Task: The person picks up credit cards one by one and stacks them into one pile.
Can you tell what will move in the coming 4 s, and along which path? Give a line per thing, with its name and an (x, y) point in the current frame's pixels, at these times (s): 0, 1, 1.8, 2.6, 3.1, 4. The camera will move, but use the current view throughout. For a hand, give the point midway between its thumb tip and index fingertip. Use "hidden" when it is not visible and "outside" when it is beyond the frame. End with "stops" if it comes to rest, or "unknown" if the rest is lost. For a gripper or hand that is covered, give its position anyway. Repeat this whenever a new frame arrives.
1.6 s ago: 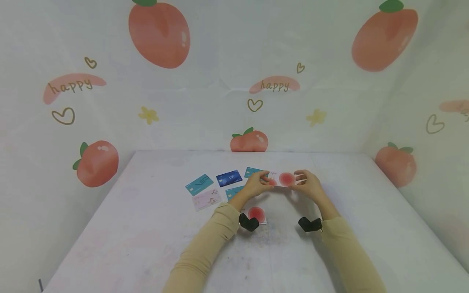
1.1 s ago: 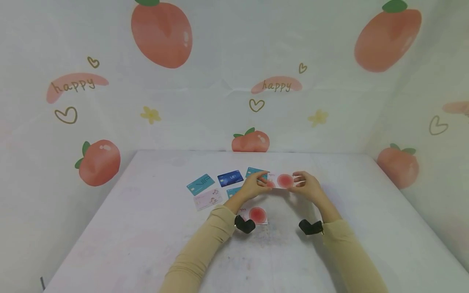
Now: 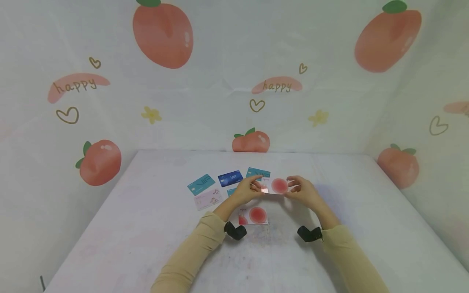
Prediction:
white card with red circles: (275, 186) (265, 191) (258, 194) (254, 200) (252, 202) (252, 208)
left hand: (262, 186) (252, 192) (244, 195) (240, 201) (239, 204) (238, 210)
right hand: (284, 187) (275, 191) (268, 195) (263, 201) (262, 204) (262, 209)

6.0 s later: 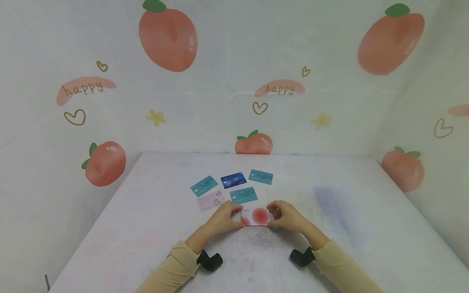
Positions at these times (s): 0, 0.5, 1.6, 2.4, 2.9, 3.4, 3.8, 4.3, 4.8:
left hand: (242, 219) (242, 219) (242, 219) (241, 219) (236, 211) (231, 203) (229, 198) stops
right hand: (265, 218) (265, 219) (265, 220) (265, 219) (262, 209) (259, 200) (257, 194) (254, 193) (252, 194)

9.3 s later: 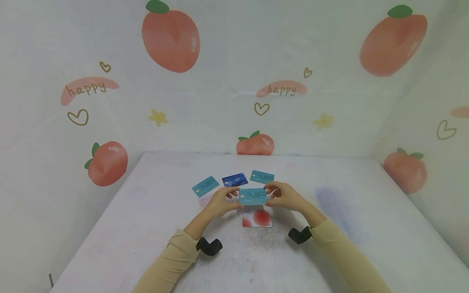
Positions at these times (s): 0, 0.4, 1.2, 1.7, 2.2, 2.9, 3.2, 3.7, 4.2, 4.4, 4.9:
teal VIP card: (253, 196) (253, 198) (255, 203) (256, 206) (256, 208) (257, 211) (257, 212) (257, 214) stops
left hand: (239, 198) (240, 200) (241, 205) (242, 208) (242, 211) (242, 213) (242, 215) (243, 217) stops
right hand: (262, 198) (264, 199) (265, 204) (266, 208) (267, 210) (267, 212) (267, 214) (267, 216) stops

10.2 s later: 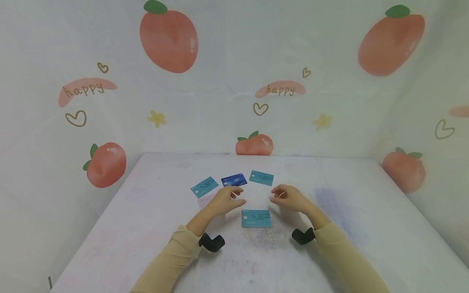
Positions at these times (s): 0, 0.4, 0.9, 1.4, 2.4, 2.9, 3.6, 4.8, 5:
left hand: (243, 198) (242, 188) (244, 180) (249, 177) stops
right hand: (270, 199) (272, 192) (273, 185) (271, 181) stops

